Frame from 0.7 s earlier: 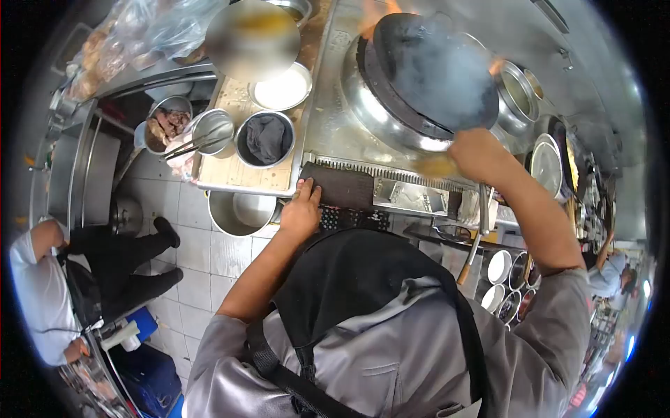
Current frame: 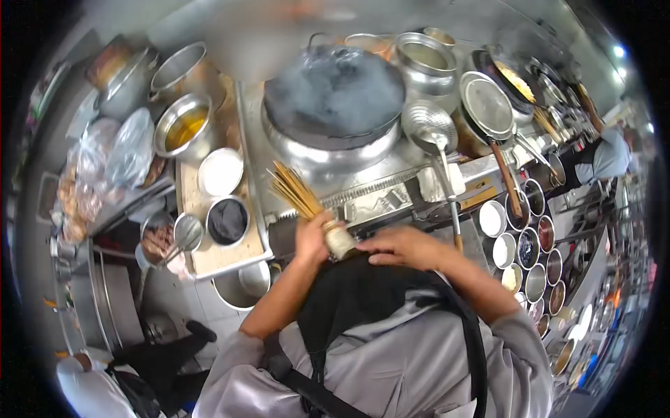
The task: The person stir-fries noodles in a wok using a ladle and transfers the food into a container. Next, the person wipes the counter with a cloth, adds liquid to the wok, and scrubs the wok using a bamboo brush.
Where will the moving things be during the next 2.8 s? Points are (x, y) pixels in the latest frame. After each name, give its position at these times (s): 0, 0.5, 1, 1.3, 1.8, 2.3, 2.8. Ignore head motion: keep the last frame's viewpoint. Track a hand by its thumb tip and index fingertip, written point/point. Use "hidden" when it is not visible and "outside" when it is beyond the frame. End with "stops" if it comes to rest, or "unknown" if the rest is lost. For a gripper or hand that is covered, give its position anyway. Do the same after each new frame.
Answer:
bamboo wok brush: (312, 211) (294, 196) (294, 196) (294, 196) (294, 196) (287, 175) (384, 63)
left hand: (331, 214)/(322, 205) (405, 299)/(413, 296) (542, 339)/(543, 325) (543, 331)/(545, 325) (375, 253)/(365, 235) (305, 213)/(287, 201) (369, 146)/(363, 122)
right hand: (378, 254)/(370, 237) (500, 299)/(504, 282) (566, 393)/(558, 386) (593, 367)/(581, 368) (448, 238)/(447, 227) (328, 210)/(320, 182) (395, 80)/(397, 75)

